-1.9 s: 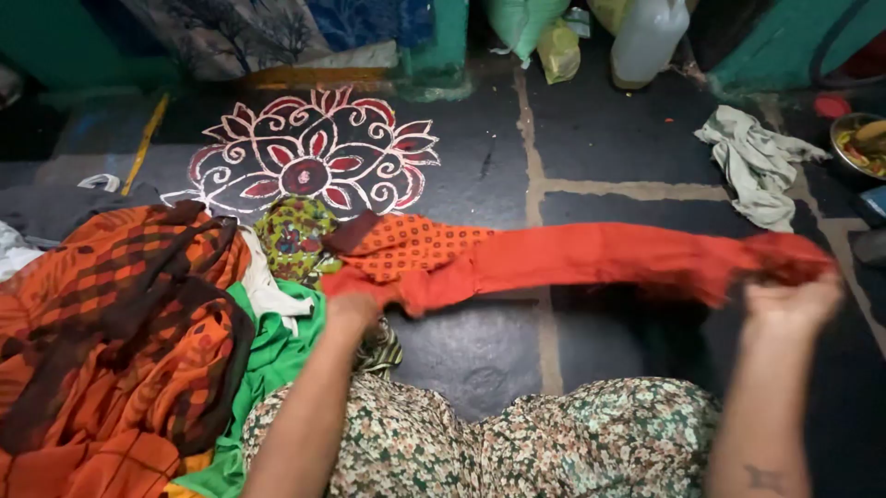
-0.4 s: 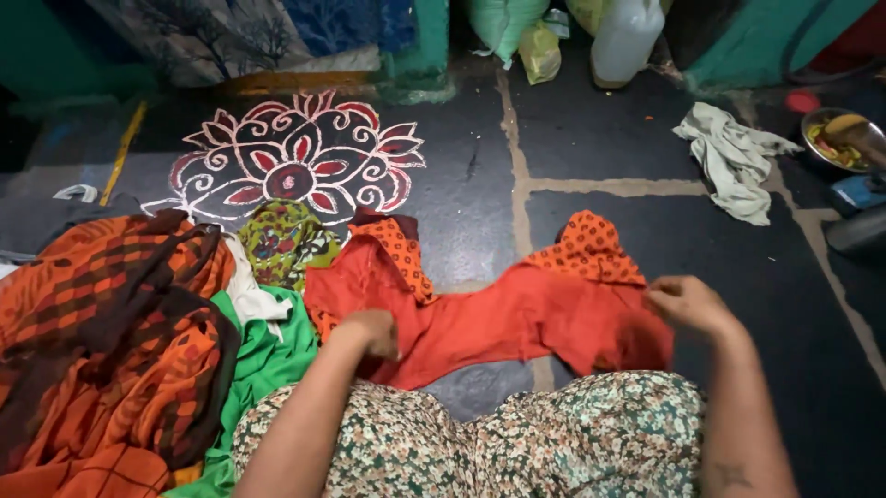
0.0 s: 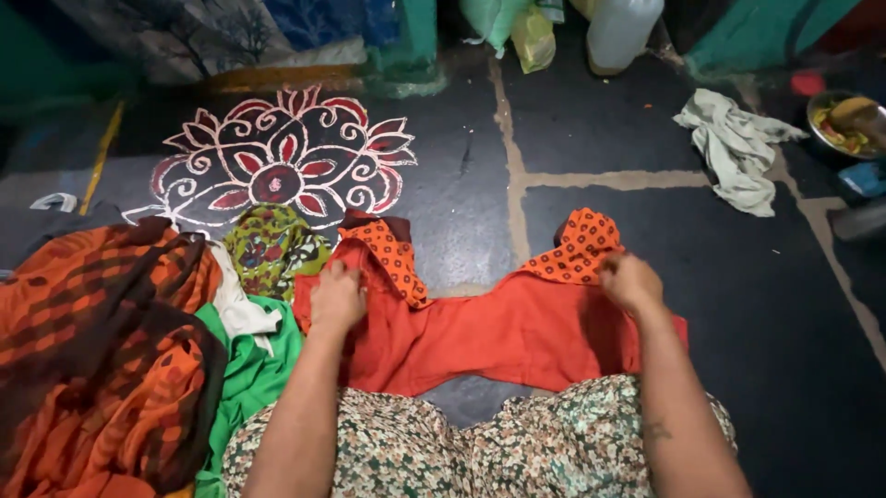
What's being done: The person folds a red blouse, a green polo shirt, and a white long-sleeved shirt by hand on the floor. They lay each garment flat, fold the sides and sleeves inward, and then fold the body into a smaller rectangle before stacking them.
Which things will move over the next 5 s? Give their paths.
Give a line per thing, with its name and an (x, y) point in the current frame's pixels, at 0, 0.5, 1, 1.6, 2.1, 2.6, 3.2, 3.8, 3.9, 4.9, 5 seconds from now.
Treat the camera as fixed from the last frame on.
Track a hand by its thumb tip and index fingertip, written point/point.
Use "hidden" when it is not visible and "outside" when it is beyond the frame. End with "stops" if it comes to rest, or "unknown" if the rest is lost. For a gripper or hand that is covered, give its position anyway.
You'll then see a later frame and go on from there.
red-orange patterned blouse: (478, 332) (485, 333) (479, 305) (466, 302) (468, 302) (470, 300) (524, 243) (551, 223) (538, 237) (525, 273) (487, 297)
left hand: (363, 292)/(358, 275) (379, 283)/(382, 256) (335, 235)/(328, 231) (302, 248)/(298, 230) (301, 247)/(300, 227) (319, 250)/(318, 231) (336, 174)/(342, 132) (400, 164)/(390, 148) (416, 175)/(406, 161) (475, 182)/(456, 186) (487, 191)/(475, 188)
right hand: (604, 271)/(604, 263) (596, 306)/(586, 290) (581, 313)/(583, 280) (569, 317)/(562, 276) (588, 277)/(610, 249) (646, 243)/(656, 223) (738, 164)/(735, 140) (647, 147)/(657, 135) (638, 155)/(646, 140) (583, 235)/(556, 216) (558, 264)/(523, 241)

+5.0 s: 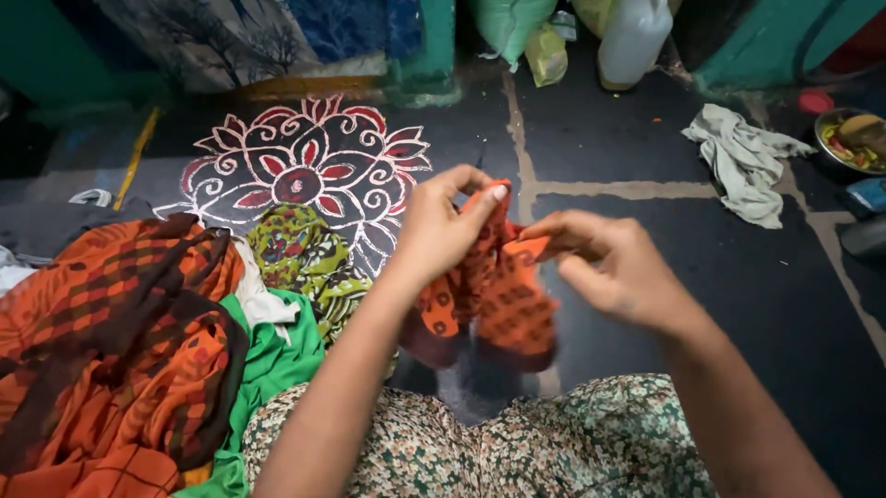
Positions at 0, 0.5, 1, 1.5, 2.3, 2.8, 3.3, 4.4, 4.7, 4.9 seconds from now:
red-orange patterned blouse: (496, 290) (514, 313) (541, 281) (544, 251) (526, 147) (485, 294) (491, 294) (490, 280) (483, 285) (481, 284)
left hand: (498, 192)/(487, 189) (522, 237)/(537, 212) (507, 294)/(484, 265) (449, 239)/(451, 222) (407, 135)/(414, 110) (467, 402)/(470, 398) (486, 323)/(480, 321) (464, 335)/(457, 285) (462, 333)/(458, 295) (468, 338)/(461, 312)
right hand: (564, 260)/(531, 238) (546, 239)/(547, 228) (581, 231)/(581, 217) (669, 223)/(659, 192) (643, 128)/(635, 119) (555, 374)/(544, 353) (504, 406)/(491, 395) (534, 321)/(536, 283) (530, 325)/(534, 286) (529, 330)/(527, 279)

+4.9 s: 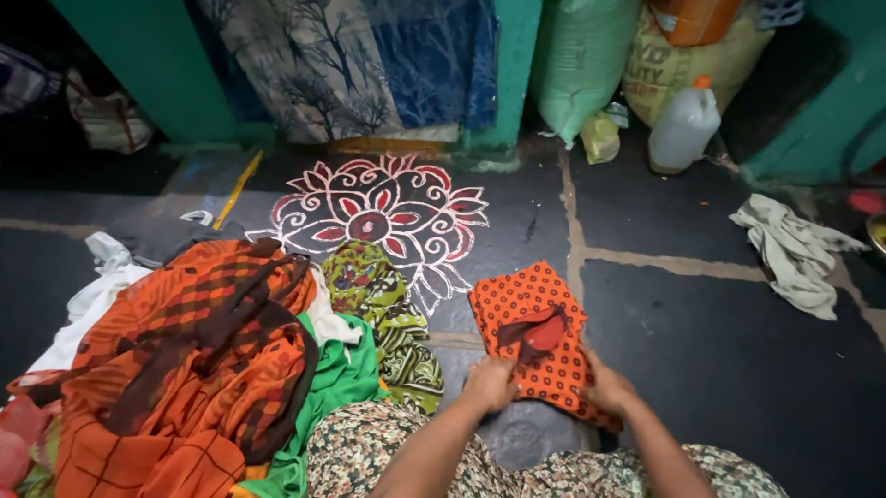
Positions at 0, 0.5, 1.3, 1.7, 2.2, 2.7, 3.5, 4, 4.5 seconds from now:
red-orange patterned blouse: (537, 339) (541, 303) (532, 295) (509, 318) (522, 345) (543, 315) (558, 305) (553, 301) (561, 291)
left hand: (520, 391)/(514, 364) (520, 359)/(517, 341) (524, 390)/(516, 342) (524, 382)/(532, 360) (543, 440)/(543, 385) (529, 380)/(517, 352) (517, 380)/(509, 357) (520, 371)/(518, 344) (534, 397)/(526, 353)
right hand: (581, 394)/(582, 342) (580, 368)/(583, 334) (553, 387)/(555, 338) (586, 435)/(570, 396) (597, 449)/(583, 440) (572, 327)/(571, 309) (536, 358)/(550, 324) (545, 361)/(557, 323) (541, 347)/(555, 317)

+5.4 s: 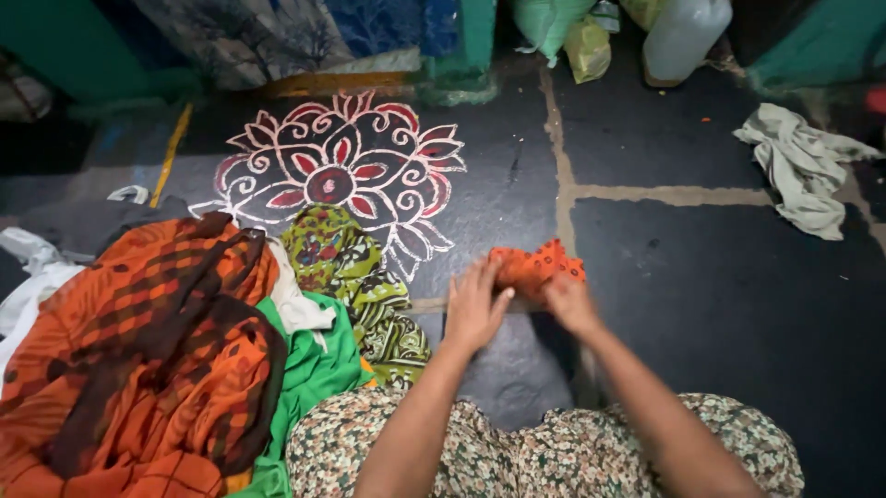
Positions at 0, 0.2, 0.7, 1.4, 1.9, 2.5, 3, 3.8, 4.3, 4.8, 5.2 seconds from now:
red-orange patterned blouse: (536, 270) (601, 258) (806, 308) (787, 332) stops
green polo shirt: (318, 360) (318, 360) (318, 360) (318, 360) (312, 343) (365, 306) (673, 268) (648, 278) (589, 207) (500, 282) (519, 276)
white long-sleeved shirt: (298, 306) (298, 306) (298, 306) (298, 306) (298, 306) (282, 271) (441, 290) (276, 291) (335, 270) stops
olive green patterned cloth: (349, 281) (349, 281) (349, 281) (349, 281) (349, 281) (349, 281) (349, 281) (237, 288) (266, 255) stops
left hand: (511, 296)/(499, 265) (493, 286)/(473, 255) (487, 316)/(477, 282) (485, 329)/(474, 299) (315, 382)/(304, 346) (538, 237)/(500, 230) (408, 299)/(413, 272) (244, 372)/(260, 338) (411, 323)/(384, 253) (402, 291)/(392, 284) (462, 317)/(467, 298)
right hand: (545, 283)/(546, 281) (639, 241)/(629, 240) (775, 300)/(803, 309) (586, 311)/(586, 309) (752, 362)/(768, 356) (558, 349)/(566, 321) (795, 249)/(760, 222) (733, 232)/(689, 220) (784, 145)/(715, 131) (638, 282)/(634, 277) (512, 353)/(499, 313)

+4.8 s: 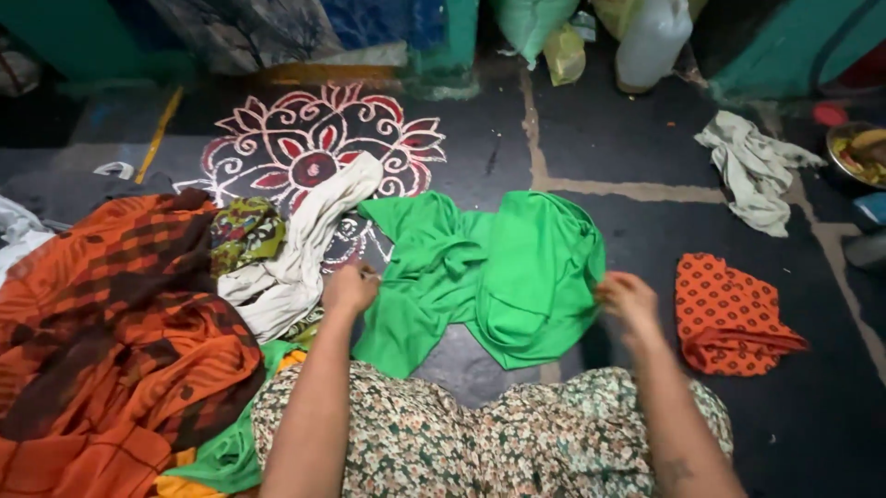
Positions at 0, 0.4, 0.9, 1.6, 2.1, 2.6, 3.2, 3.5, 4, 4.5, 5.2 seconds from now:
green polo shirt: (478, 277) (495, 271) (498, 278) (518, 281) (520, 277) (531, 282) (511, 258) (503, 265) (496, 259) (502, 250) (500, 237)
white long-sleeved shirt: (298, 256) (298, 256) (298, 256) (298, 256) (298, 256) (298, 256) (298, 256) (336, 213) (174, 238) (130, 284) (130, 284)
left hand: (381, 281)/(372, 275) (438, 309)/(445, 290) (426, 263)/(415, 249) (440, 351)/(418, 317) (326, 300)/(324, 288) (221, 155)/(234, 136) (360, 264)/(350, 229) (328, 278)/(334, 243) (93, 266)/(74, 253) (352, 316)/(337, 290) (347, 279)/(345, 281)
right hand: (609, 281)/(606, 277) (484, 343)/(473, 305) (482, 322)/(496, 301) (689, 295)/(691, 285) (784, 322)/(790, 310) (884, 188)/outside (665, 266)/(676, 253) (647, 311)/(664, 296) (635, 337)/(648, 314) (661, 297)/(667, 295) (670, 295)/(669, 290)

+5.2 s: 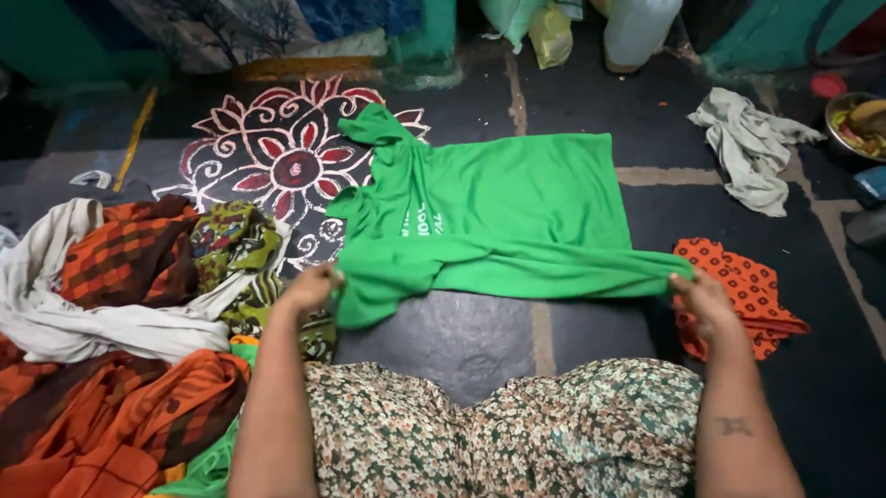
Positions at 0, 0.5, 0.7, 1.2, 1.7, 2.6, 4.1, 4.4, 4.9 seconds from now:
green polo shirt: (491, 228) (478, 245) (463, 285) (453, 159) (454, 150) (472, 246) (481, 257) (485, 254) (488, 254)
left hand: (337, 281)/(336, 282) (184, 305)/(188, 285) (24, 412)/(33, 391) (130, 47)/(97, 3) (155, 231)/(124, 177) (267, 265)/(277, 256) (313, 288)/(301, 271) (358, 290)/(359, 279) (378, 252)/(371, 210)
right hand: (667, 279)/(667, 274) (755, 284)/(751, 284) (843, 307)/(839, 304) (756, 61)/(753, 59) (777, 212)/(774, 198) (690, 276)/(688, 280) (654, 300)/(667, 279) (627, 285)/(621, 258) (614, 270)/(612, 250)

